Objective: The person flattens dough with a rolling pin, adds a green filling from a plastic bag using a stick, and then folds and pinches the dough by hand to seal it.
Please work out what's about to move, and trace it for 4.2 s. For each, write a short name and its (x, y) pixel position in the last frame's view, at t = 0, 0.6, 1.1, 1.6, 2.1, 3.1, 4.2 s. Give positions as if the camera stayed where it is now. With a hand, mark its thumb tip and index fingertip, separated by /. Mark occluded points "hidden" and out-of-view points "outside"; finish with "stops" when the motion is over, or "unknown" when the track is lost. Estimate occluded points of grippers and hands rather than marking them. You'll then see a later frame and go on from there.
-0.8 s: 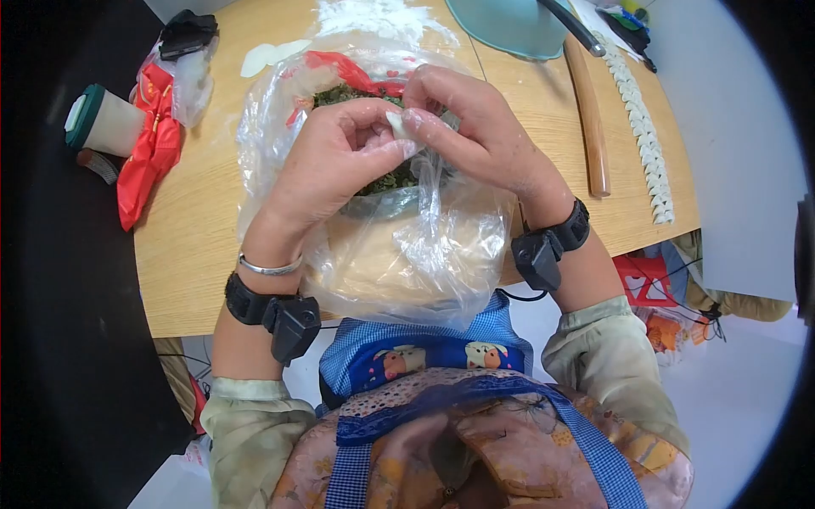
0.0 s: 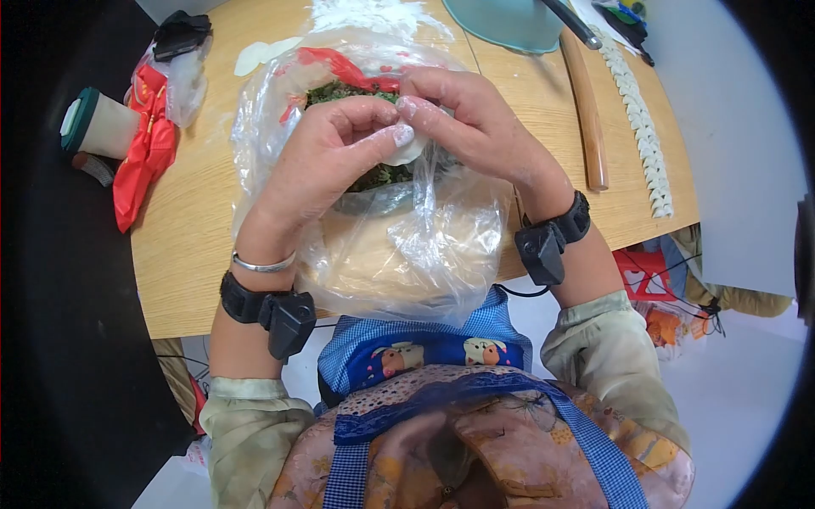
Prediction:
white dough dumpling: (404, 145) (402, 141) (397, 131) (393, 111) (386, 92) (379, 91) (393, 79)
left hand: (403, 135)/(412, 128) (404, 131)/(409, 125) (396, 121)/(397, 113) (383, 113)/(388, 102) (373, 94)/(389, 80) (372, 106)/(370, 79) (391, 121)/(381, 73)
right hand: (402, 110)/(414, 115) (399, 105)/(408, 107) (400, 103)/(407, 107) (402, 96)/(407, 106) (405, 85)/(415, 98) (385, 111)/(391, 79) (407, 92)/(408, 63)

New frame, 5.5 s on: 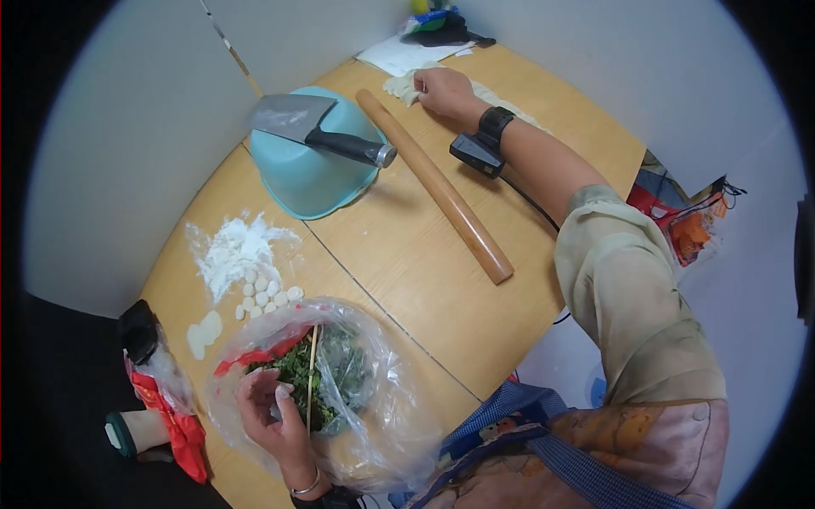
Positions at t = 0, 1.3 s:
right hand: (419, 96)/(419, 91) (466, 101)/(462, 95)

